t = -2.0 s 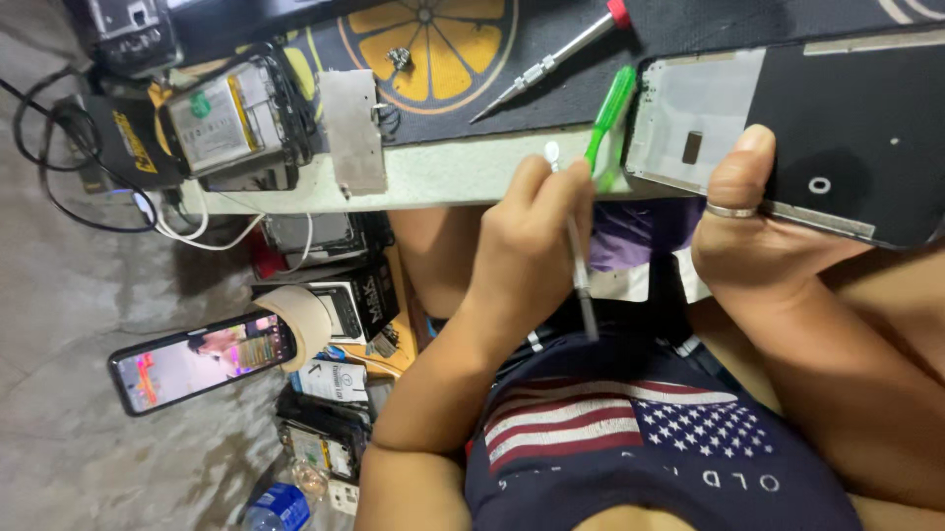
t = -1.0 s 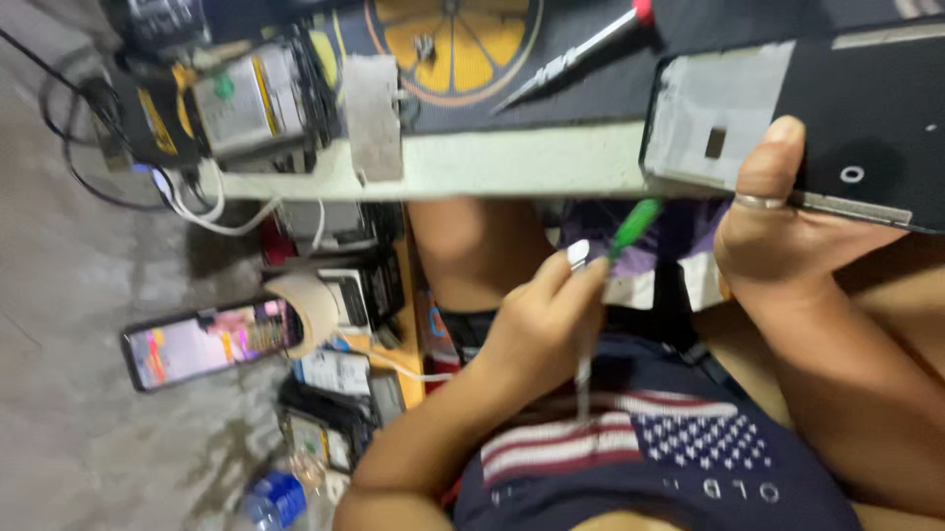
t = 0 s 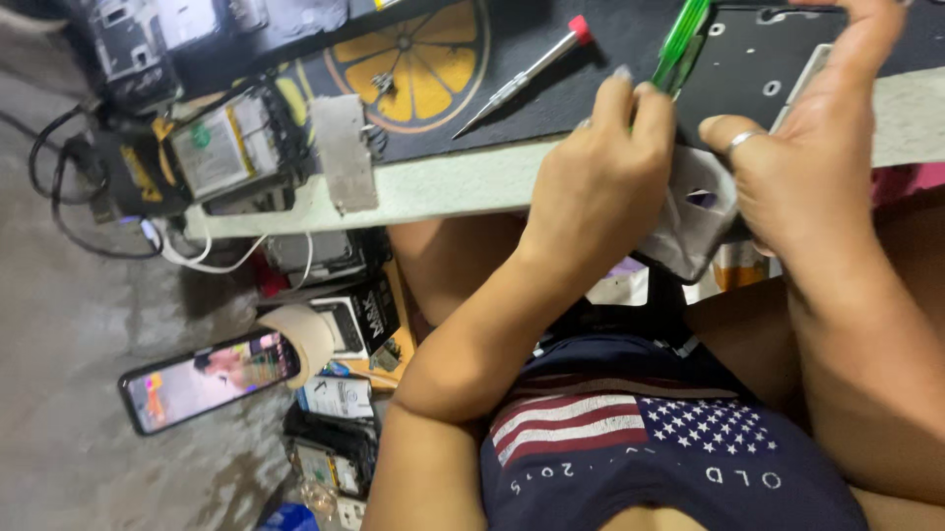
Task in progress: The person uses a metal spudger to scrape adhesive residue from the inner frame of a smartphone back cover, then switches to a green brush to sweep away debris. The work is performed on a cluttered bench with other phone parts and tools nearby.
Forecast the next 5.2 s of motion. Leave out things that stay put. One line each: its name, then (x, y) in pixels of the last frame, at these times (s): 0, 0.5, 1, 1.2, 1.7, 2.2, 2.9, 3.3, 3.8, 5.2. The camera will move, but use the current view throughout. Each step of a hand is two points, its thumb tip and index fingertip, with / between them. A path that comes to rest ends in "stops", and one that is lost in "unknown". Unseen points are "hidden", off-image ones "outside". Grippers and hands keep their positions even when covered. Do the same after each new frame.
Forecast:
black and silver smartphone frame: (723, 133) (726, 137) (746, 136) (743, 139) (743, 143) (742, 144) (741, 143) (734, 141) (737, 138) (731, 147)
metal spudger: (490, 206) (452, 136) (578, 198) (609, 227) (644, 184) (622, 260) (602, 269) (606, 251) (613, 271) (630, 250)
green toothbrush: (675, 52) (463, 62) (461, 70) stops
left hand: (631, 152)/(633, 113) (448, 103)/(455, 68) (653, 164)/(655, 117) (651, 177)/(663, 142) (686, 109)/(681, 100) (653, 186)/(655, 171) (630, 209)/(626, 213) (634, 194)/(629, 191) (632, 218)/(626, 204) (652, 178)/(643, 182)
right hand: (718, 132)/(811, 22) (729, 131)/(811, 25) (733, 111)/(837, 15) (733, 119)/(830, 19) (734, 121)/(832, 22) (736, 121)/(830, 22) (742, 131)/(831, 32) (738, 133)/(861, 1) (736, 137)/(847, 18) (734, 142)/(847, 20)

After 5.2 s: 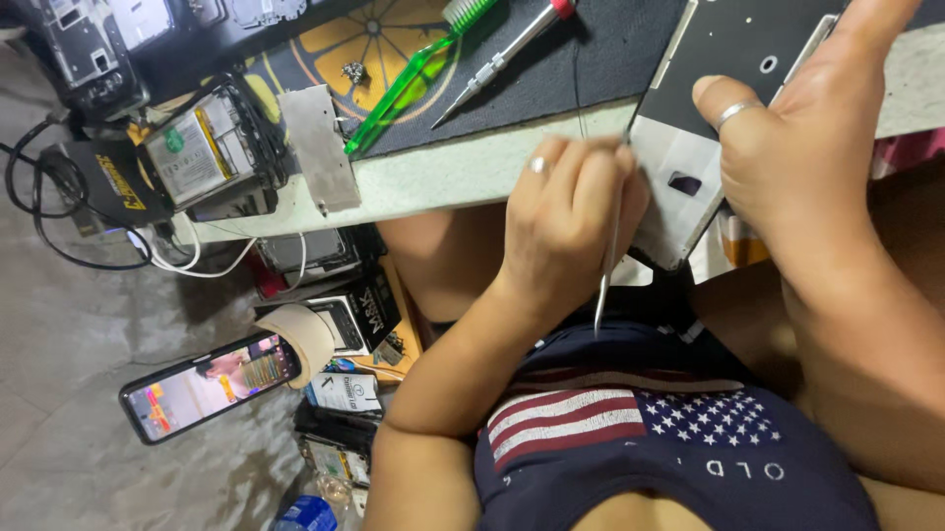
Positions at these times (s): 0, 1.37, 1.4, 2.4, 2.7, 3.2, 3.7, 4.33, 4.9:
metal spudger: (611, 240) (579, 235) (579, 232) (621, 177) (651, 102) (568, 190) (551, 224) (570, 229) (570, 231)
left hand: (630, 163)/(620, 169) (621, 164)/(607, 166) (624, 160)/(611, 161) (662, 89)/(660, 87) (684, 35)/(676, 34) (587, 117)/(594, 92) (591, 164)/(591, 149) (621, 171)/(611, 162) (618, 174)/(612, 163)
right hand: (724, 115)/outside (726, 114)/outside (724, 114)/outside (719, 103)/outside (726, 104)/outside (722, 106)/outside (718, 102)/outside (710, 97)/outside (717, 105)/outside

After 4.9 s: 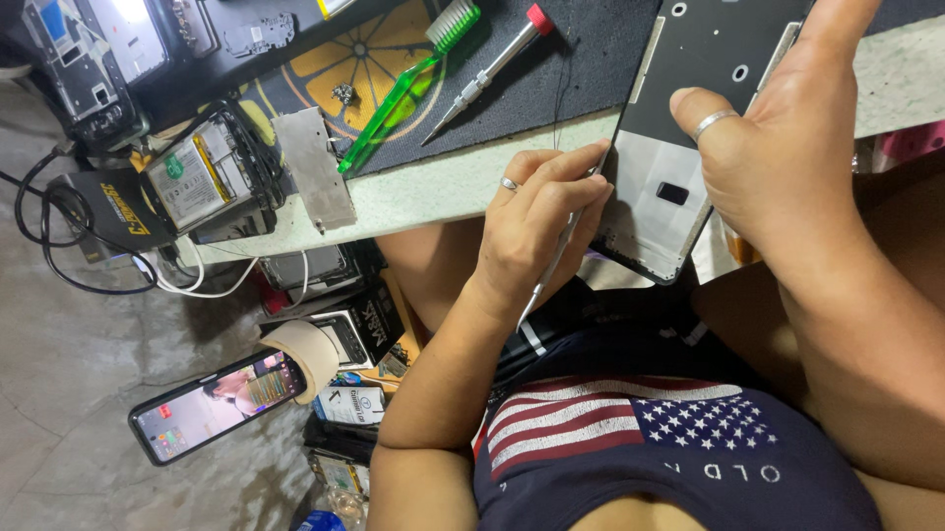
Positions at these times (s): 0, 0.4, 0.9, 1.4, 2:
metal spudger: (560, 246) (601, 253) (609, 257) (606, 260) (618, 212)
left hand: (605, 189)/(597, 180) (614, 195)/(616, 170) (618, 209)/(618, 179) (615, 207)/(611, 186) (627, 161)/(624, 135)

